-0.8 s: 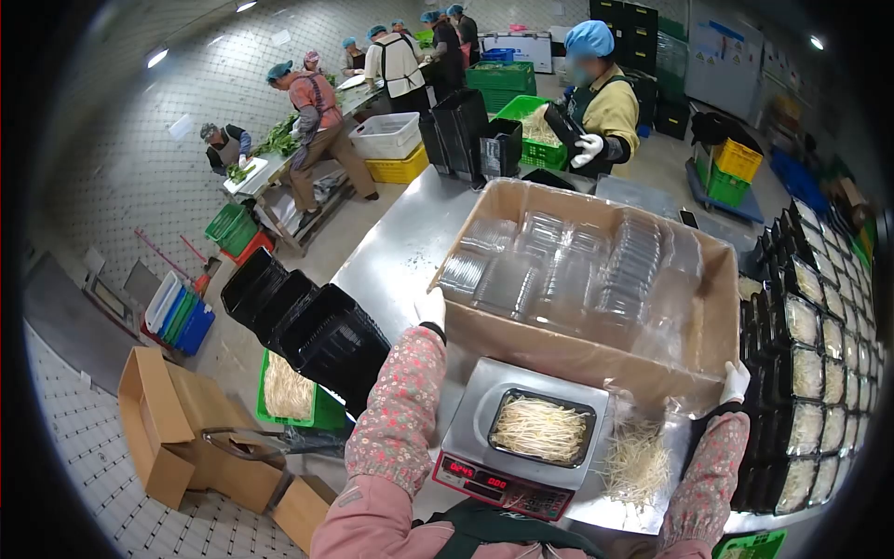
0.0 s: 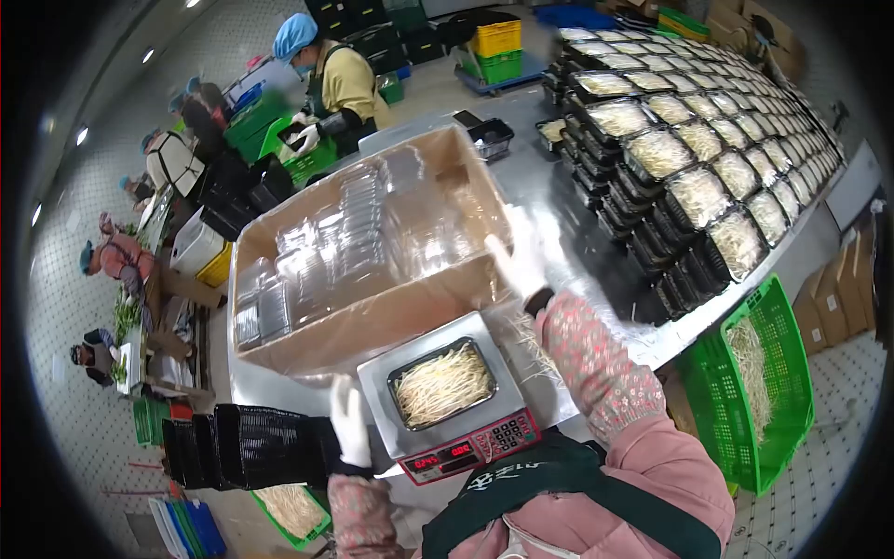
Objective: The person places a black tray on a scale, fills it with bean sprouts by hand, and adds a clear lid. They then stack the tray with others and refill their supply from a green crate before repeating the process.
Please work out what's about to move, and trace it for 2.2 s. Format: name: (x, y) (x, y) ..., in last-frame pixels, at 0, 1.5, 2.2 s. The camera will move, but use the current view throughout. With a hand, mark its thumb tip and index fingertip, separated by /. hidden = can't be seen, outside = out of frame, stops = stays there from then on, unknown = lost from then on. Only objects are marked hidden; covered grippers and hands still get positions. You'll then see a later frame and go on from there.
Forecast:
left hand: (355, 394)/(340, 376) (430, 435)/(423, 422) (340, 463)/(335, 457)
right hand: (493, 240)/(505, 214) (566, 235)/(570, 236) (597, 332)/(610, 314)

